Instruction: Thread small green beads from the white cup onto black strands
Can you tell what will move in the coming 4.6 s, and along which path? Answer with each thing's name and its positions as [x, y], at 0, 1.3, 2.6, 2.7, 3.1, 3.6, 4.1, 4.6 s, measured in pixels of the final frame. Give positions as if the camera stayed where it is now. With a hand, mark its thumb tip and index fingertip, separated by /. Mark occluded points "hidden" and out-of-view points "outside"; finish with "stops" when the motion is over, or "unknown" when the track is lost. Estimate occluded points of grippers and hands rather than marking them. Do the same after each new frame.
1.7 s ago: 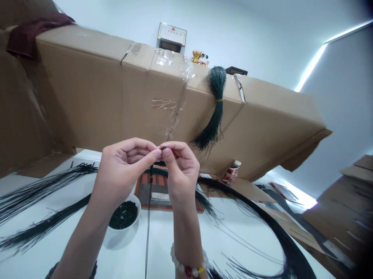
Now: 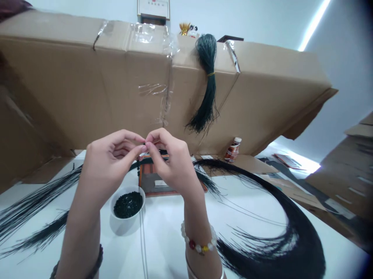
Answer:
black strands with threaded green beads: [139, 174] [148, 169] [125, 167] [125, 167] [120, 165] [84, 199] [93, 194] [91, 221]
left hand: [147, 146]/[145, 144] [150, 135]/[147, 135] [125, 125]/[125, 131] [126, 126]/[125, 132] [121, 131]/[118, 133] [110, 131]/[104, 135] [117, 125]/[115, 133] [125, 131]/[122, 142]
right hand: [147, 143]/[147, 147] [152, 129]/[153, 131] [122, 149]/[125, 161] [122, 151]/[126, 163] [140, 154]/[140, 160] [120, 196]/[124, 190] [122, 198]/[124, 192] [137, 151]/[141, 151]

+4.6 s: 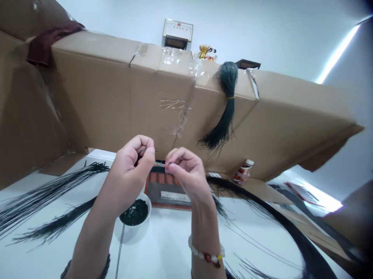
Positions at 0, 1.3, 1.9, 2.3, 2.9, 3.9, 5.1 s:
black strands with threaded green beads: [124, 226] [152, 236] [153, 231] [152, 230] [148, 227] [162, 231] [158, 233]
small green bead: hidden [181, 171] [180, 171] [179, 170] [178, 169] [185, 163] [183, 165]
left hand: [156, 145]/[153, 155] [173, 165]/[172, 175] [172, 162]/[171, 171] [171, 163]/[171, 172] [173, 164]/[171, 171] [173, 154]/[173, 162] [172, 158]/[172, 167]
right hand: [161, 164]/[163, 164] [181, 174]/[192, 184] [180, 172]/[190, 182] [181, 171]/[191, 182] [180, 171]/[183, 178] [180, 166]/[183, 164] [181, 163]/[183, 165]

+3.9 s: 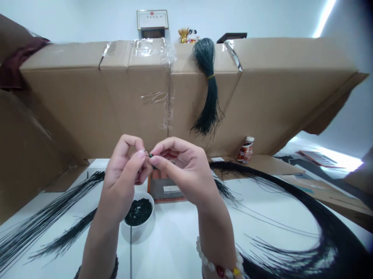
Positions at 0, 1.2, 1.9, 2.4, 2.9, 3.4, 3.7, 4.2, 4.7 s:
black strands with threaded green beads: [131, 228] [129, 230] [123, 229] [122, 230] [119, 227] [122, 225] [121, 226] [116, 227] [114, 228]
small green bead: [150, 155] [151, 157] [152, 162] [153, 162] [153, 165] [155, 164] [154, 164] [152, 168] [149, 167]
left hand: [141, 148]/[140, 156] [143, 152]/[141, 161] [146, 157]/[144, 166] [147, 159]/[145, 166] [149, 161]/[147, 167] [150, 160]/[148, 166] [150, 162]/[149, 168] [148, 166]/[148, 173] [146, 166]/[146, 172]
right hand: [142, 159]/[151, 156] [149, 155]/[151, 157] [153, 159]/[152, 163] [157, 161]/[153, 165] [155, 166]/[154, 171] [153, 166]/[154, 169] [154, 165]/[155, 170] [153, 170]/[153, 174] [151, 170]/[150, 174]

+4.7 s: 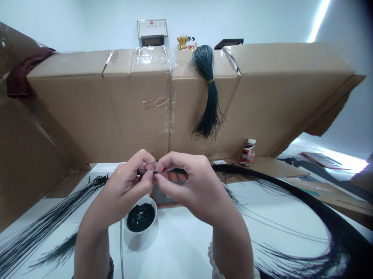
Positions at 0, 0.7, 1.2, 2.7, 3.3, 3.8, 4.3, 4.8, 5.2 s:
black strands with threaded green beads: [121, 234] [120, 229] [122, 230] [120, 232] [125, 229] [131, 229] [129, 229] [123, 222] [118, 203]
small green bead: [155, 172] [153, 171] [155, 169] [154, 169] [153, 165] [153, 157] hidden hidden hidden
left hand: [151, 170]/[151, 177] [149, 167]/[148, 173] [150, 166]/[150, 173] [148, 168]/[145, 175] [149, 163]/[147, 170] [150, 154]/[146, 158] [150, 155]/[148, 158] [136, 158]/[132, 156] [124, 159]/[124, 155]
right hand: [157, 174]/[156, 179] [155, 173]/[156, 175] [157, 173]/[156, 175] [155, 170]/[155, 173] [153, 167]/[154, 169] [152, 157]/[154, 158] [154, 158]/[151, 159] [139, 177]/[148, 186] [135, 208]/[139, 202]

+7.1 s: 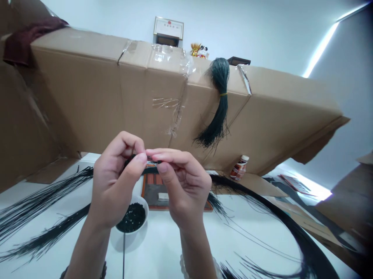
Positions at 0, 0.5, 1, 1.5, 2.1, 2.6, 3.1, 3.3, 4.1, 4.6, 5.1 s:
black strands with threaded green beads: [124, 239] [122, 237] [125, 235] [125, 233] [124, 232] [120, 231] [121, 232] [125, 233] [134, 233] [134, 233] [139, 234]
small green bead: [159, 162] [160, 156] [161, 157] [160, 158] [159, 158] [158, 157] [156, 156] [156, 156] [159, 152] [161, 154] [161, 154]
left hand: [143, 150]/[141, 161] [149, 146]/[147, 155] [150, 152]/[150, 159] [153, 155]/[152, 161] [151, 154]/[151, 160] [151, 153]/[150, 158] [151, 153]/[150, 160] [154, 150]/[150, 159] [154, 147]/[154, 154] [154, 150]/[153, 159] [156, 148]/[156, 156]
right hand: [158, 162]/[155, 159] [160, 155]/[157, 155] [165, 154]/[158, 162] [166, 155]/[158, 162] [164, 155]/[158, 163] [166, 156]/[155, 164] [162, 155]/[155, 163] stops

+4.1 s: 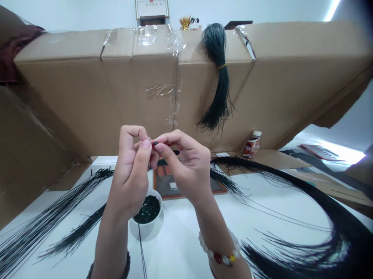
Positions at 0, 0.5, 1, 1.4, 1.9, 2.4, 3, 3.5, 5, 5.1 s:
black strands with threaded green beads: [139, 228] [141, 228] [145, 228] [148, 192] [150, 224] [156, 187] [156, 182] [155, 186] [147, 196] [147, 196]
small green bead: [155, 143] [157, 144] [157, 144] [158, 145] [154, 147] [163, 143] [164, 145] [162, 150] [158, 162] [158, 162]
left hand: [149, 138]/[149, 145] [150, 142]/[150, 151] [152, 140]/[152, 147] [151, 139]/[149, 146] [149, 144]/[150, 151] [157, 136]/[155, 145] [158, 144]/[157, 152] [156, 147]/[157, 156] [156, 162]/[153, 169] [157, 162]/[153, 168]
right hand: [156, 143]/[153, 144] [158, 145]/[156, 146] [156, 146]/[156, 146] [157, 147]/[162, 152] [154, 147]/[157, 149] [164, 145]/[169, 149] [163, 147]/[168, 150] [159, 154]/[166, 153] [157, 165]/[162, 167] [158, 164]/[163, 167]

